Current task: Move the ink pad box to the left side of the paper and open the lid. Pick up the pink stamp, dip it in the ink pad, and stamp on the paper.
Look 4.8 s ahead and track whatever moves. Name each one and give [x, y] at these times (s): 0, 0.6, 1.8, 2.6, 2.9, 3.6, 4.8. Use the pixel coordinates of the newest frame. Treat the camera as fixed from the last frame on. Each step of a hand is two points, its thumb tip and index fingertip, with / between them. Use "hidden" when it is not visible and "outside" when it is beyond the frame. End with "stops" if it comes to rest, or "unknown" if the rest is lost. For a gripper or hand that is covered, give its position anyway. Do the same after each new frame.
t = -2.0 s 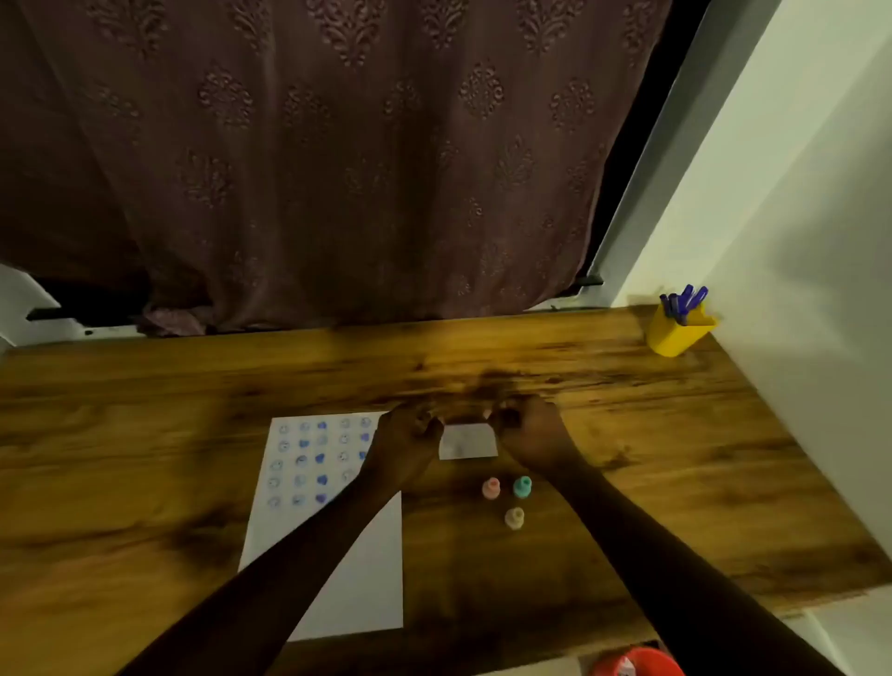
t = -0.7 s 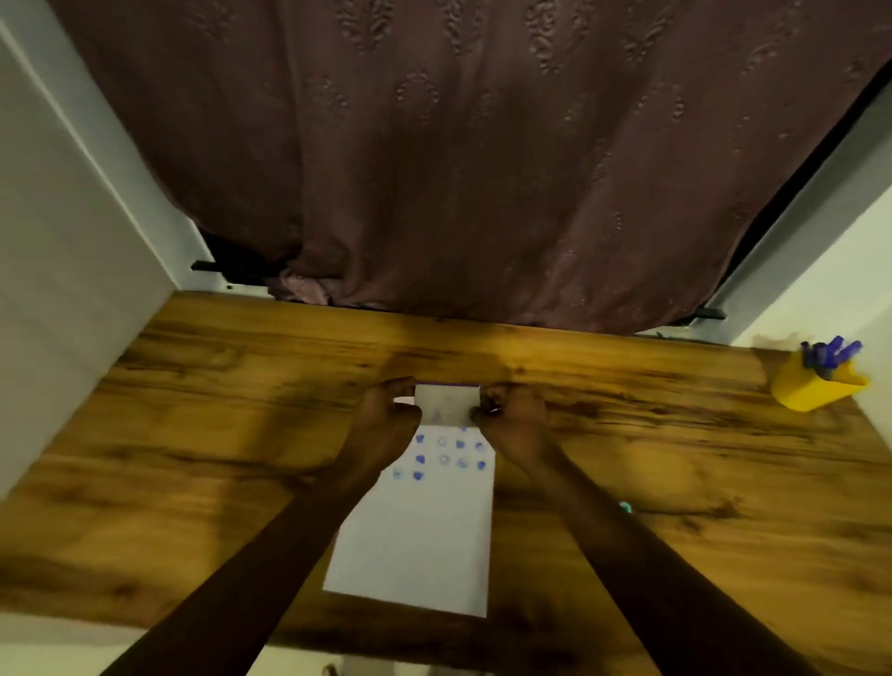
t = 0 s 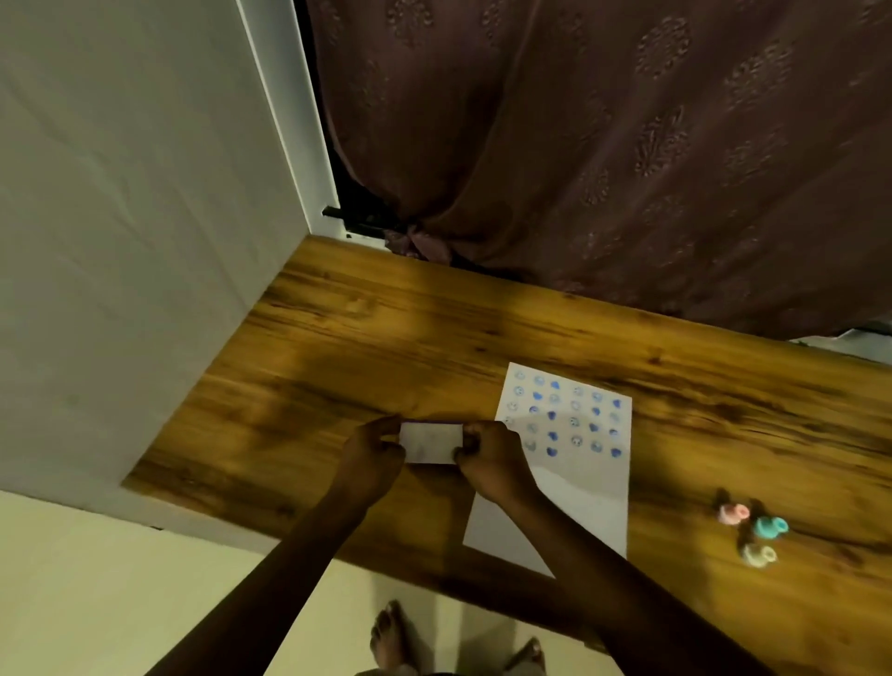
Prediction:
ink pad box with white lid: [431, 443] [421, 446] [424, 432] stops
pink stamp: [733, 514] [733, 514] [733, 514] [733, 514] [733, 514] hidden [662, 450]
left hand: [400, 451]/[410, 426] [391, 458]/[397, 423] [391, 459]/[402, 419] [394, 460]/[406, 427] [395, 449]/[402, 422] [622, 481]/[619, 452] [667, 462]/[692, 433]
right hand: [455, 451]/[459, 430] [427, 461]/[437, 414] [446, 408]/[443, 401] [435, 420]/[438, 388] [449, 403]/[450, 377] [702, 483]/[706, 454] [691, 443]/[678, 449]

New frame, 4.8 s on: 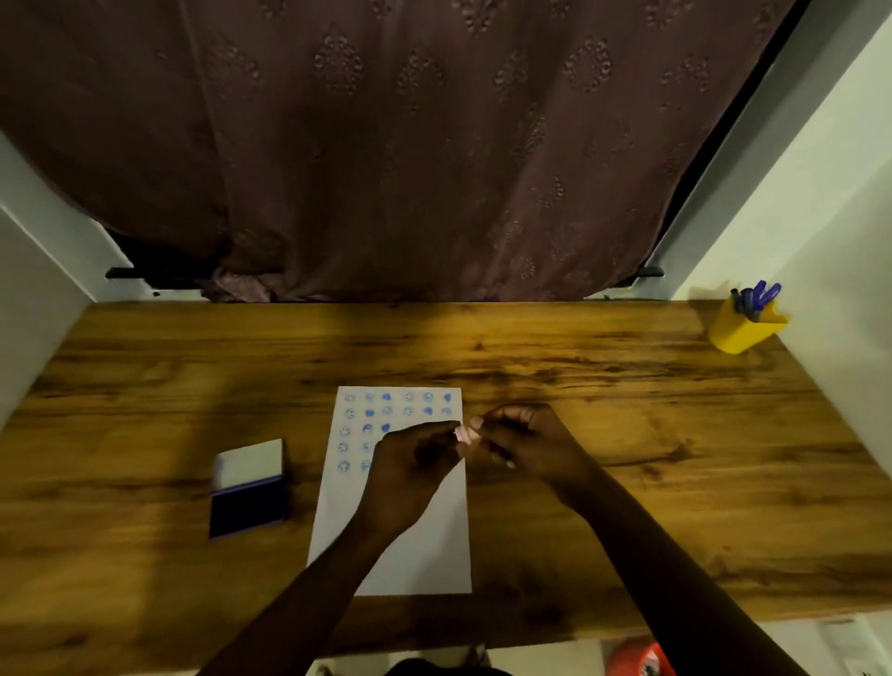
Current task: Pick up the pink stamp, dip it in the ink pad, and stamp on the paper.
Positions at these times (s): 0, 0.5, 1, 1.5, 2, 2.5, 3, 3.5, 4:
pink stamp: [467, 435] [350, 429] [237, 498] [233, 510] [230, 512] [329, 459] [413, 456] [413, 461] [412, 464]
pink stamp cap: [460, 433] [321, 439] [173, 477] [164, 494] [178, 487] [254, 485] [322, 485] [338, 484] [354, 478]
left hand: [464, 446]/[467, 414] [330, 452]/[330, 435] [179, 485]/[180, 476] [171, 507]/[169, 499] [179, 496]/[184, 487] [259, 492]/[259, 485] [331, 492]/[325, 487] [343, 489]/[339, 482] [364, 483]/[358, 474]
right hand: [474, 423]/[470, 431] [360, 436]/[352, 420] [238, 494]/[252, 489] [249, 518]/[245, 496] [243, 511]/[246, 494] [325, 461]/[336, 455] [408, 457]/[418, 452] [404, 465]/[417, 452] [407, 465]/[419, 446]

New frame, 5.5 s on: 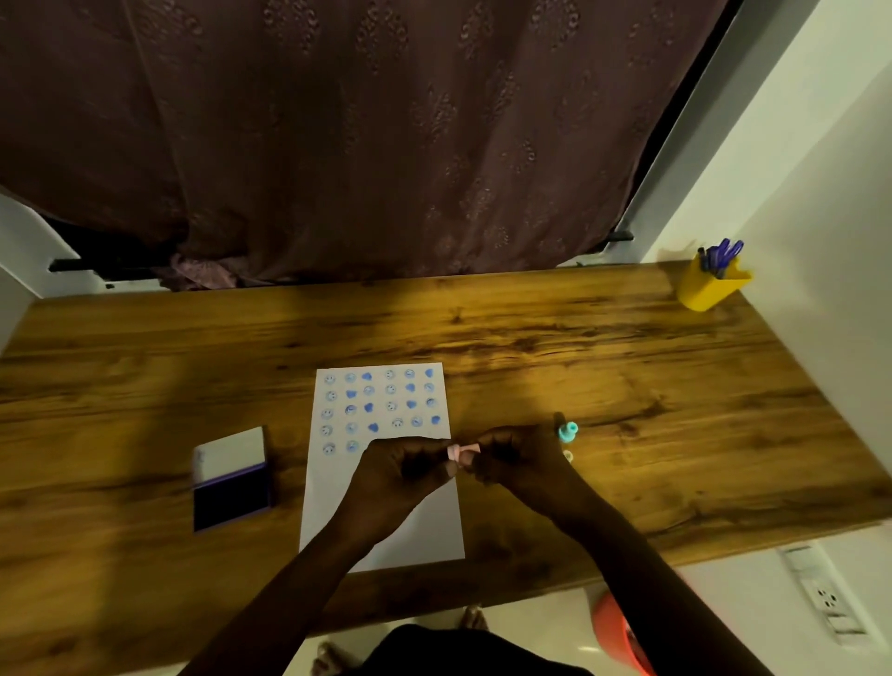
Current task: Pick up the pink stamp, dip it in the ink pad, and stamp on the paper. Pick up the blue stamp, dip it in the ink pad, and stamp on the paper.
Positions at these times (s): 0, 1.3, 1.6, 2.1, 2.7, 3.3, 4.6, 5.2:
pink stamp: [463, 452] [526, 373] stops
blue stamp: [567, 432] [567, 432] [567, 432] [571, 423] [451, 421] [332, 437] [243, 485] [256, 451]
blue stamp cap: hidden hidden hidden hidden [442, 420] [274, 446] [165, 487] [202, 471]
left hand: [456, 462]/[461, 427] [492, 454]/[491, 441] [503, 458]/[505, 442] [516, 455]/[515, 441] [439, 434]/[438, 398] [278, 458]/[275, 446] [164, 499]/[172, 485] [202, 483]/[205, 469]
right hand: [465, 452]/[467, 456] [534, 372]/[534, 368] [545, 380]/[547, 357] [557, 426]/[569, 426] [452, 404]/[450, 411] [328, 446]/[335, 426] [243, 496]/[247, 468] [249, 453]/[263, 452]

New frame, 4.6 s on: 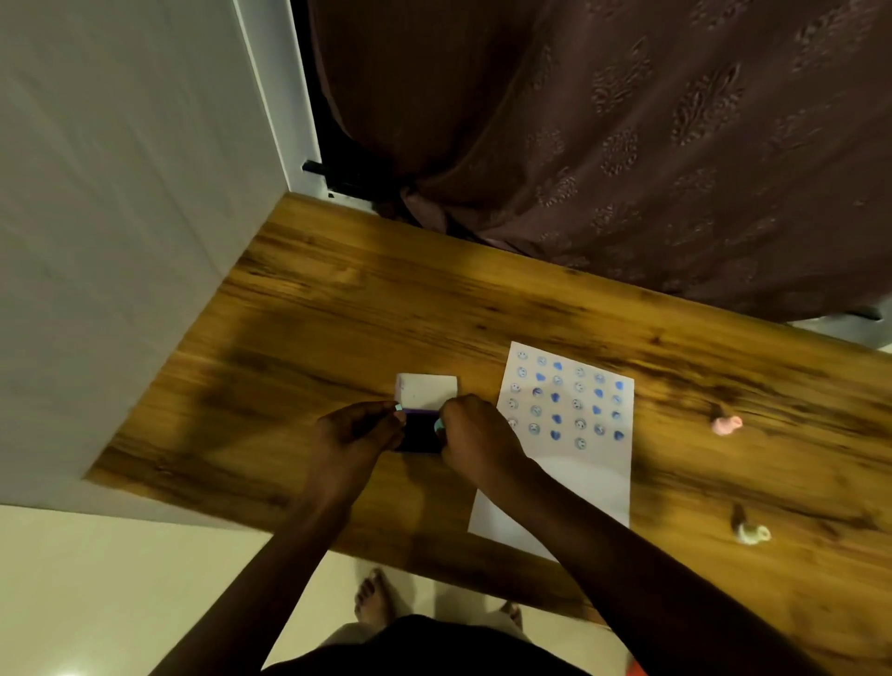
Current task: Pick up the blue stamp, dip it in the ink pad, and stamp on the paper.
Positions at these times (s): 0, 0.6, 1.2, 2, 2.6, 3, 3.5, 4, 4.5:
blue stamp: [439, 426] [472, 404] [644, 435] [608, 441] [644, 429] [703, 488] [745, 505] [785, 488] [760, 433]
blue stamp cap: [399, 407] [441, 407] [593, 429] [598, 421] [593, 419] [676, 475] [730, 498] hidden hidden
left hand: [398, 417]/[402, 406] [442, 419]/[441, 406] [593, 440]/[597, 423] [595, 429]/[604, 407] [600, 432]/[589, 414] [673, 488]/[681, 466] [727, 507]/[736, 484] [777, 519]/[780, 490] [745, 511]/[752, 493]
right hand: [440, 438]/[444, 412] [469, 404]/[474, 406] [639, 433]/[640, 434] [601, 451]/[604, 435] [636, 433]/[636, 430] [706, 495]/[700, 477] [748, 512]/[741, 497] [797, 493]/[785, 483] [765, 437]/[758, 424]

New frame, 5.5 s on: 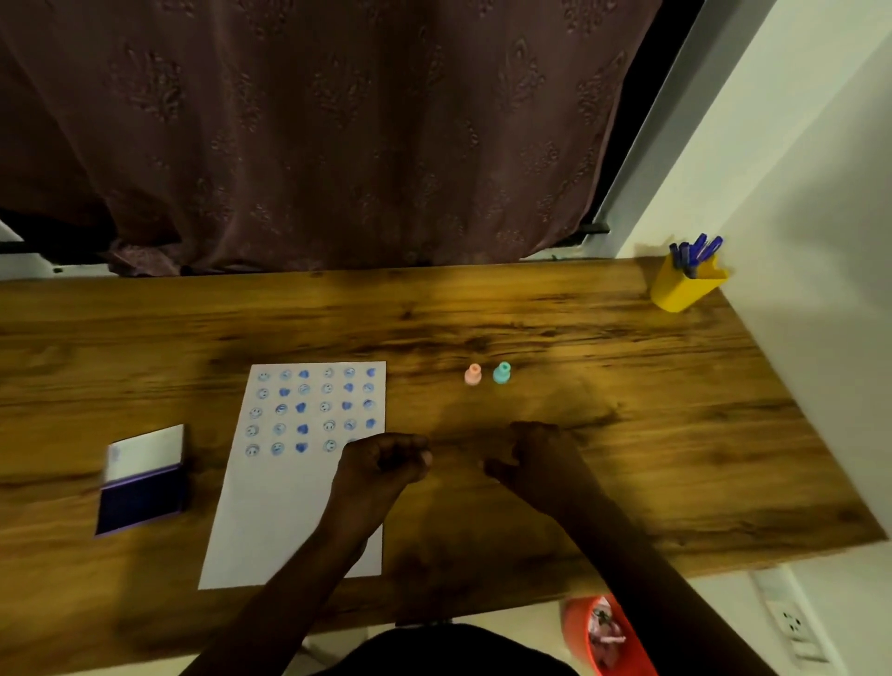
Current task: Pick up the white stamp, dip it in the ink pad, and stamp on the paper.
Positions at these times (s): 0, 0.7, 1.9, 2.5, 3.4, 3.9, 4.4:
white stamp: hidden [361, 445] [153, 493] [155, 496] [377, 442] stops
white stamp cap: hidden [345, 445] [21, 525] [24, 517] [158, 495] [207, 479] [236, 472]
left hand: [430, 459]/[431, 441] [344, 461]/[338, 421] [15, 536]/[32, 519] [23, 528]/[39, 509] [168, 506]/[154, 495] [204, 492]/[211, 475] [236, 483]/[238, 461]
right hand: [486, 461]/[501, 446] [353, 437]/[356, 447] [133, 503]/[137, 483] [149, 507]/[147, 489] [364, 448]/[374, 446] [363, 446]/[373, 433] [359, 450]/[371, 423]

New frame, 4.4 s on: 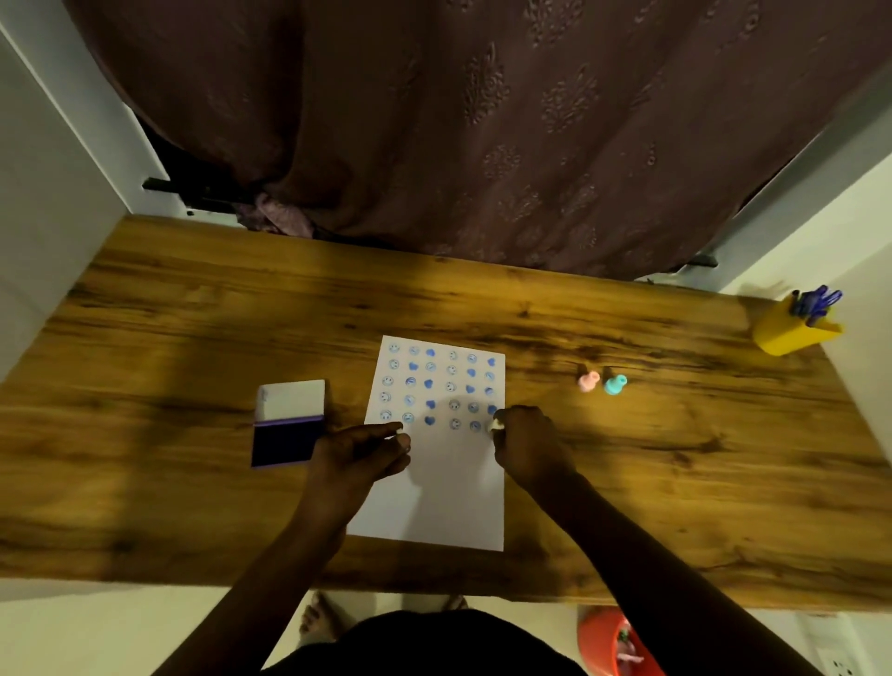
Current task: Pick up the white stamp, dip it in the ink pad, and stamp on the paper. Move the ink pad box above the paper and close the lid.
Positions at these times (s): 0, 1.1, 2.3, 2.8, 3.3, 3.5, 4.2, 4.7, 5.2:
white stamp: [496, 424] [533, 479] [561, 378] stops
white stamp cap: [401, 433] [530, 480] hidden hidden hidden hidden hidden hidden hidden
left hand: [404, 444]/[400, 424] [524, 489]/[543, 465] [526, 461]/[495, 430] [489, 454]/[470, 430] [355, 436]/[355, 423] [289, 432]/[291, 421] [239, 425]/[250, 418] [249, 428]/[255, 414] [245, 431]/[257, 415]
right hand: [487, 433]/[495, 410] [544, 490]/[538, 476] [570, 380]/[572, 368] [563, 374]/[568, 349] [426, 380]/[425, 376] [369, 391]/[373, 391] [311, 403]/[318, 401] [313, 407]/[319, 398] [319, 412]/[324, 399]

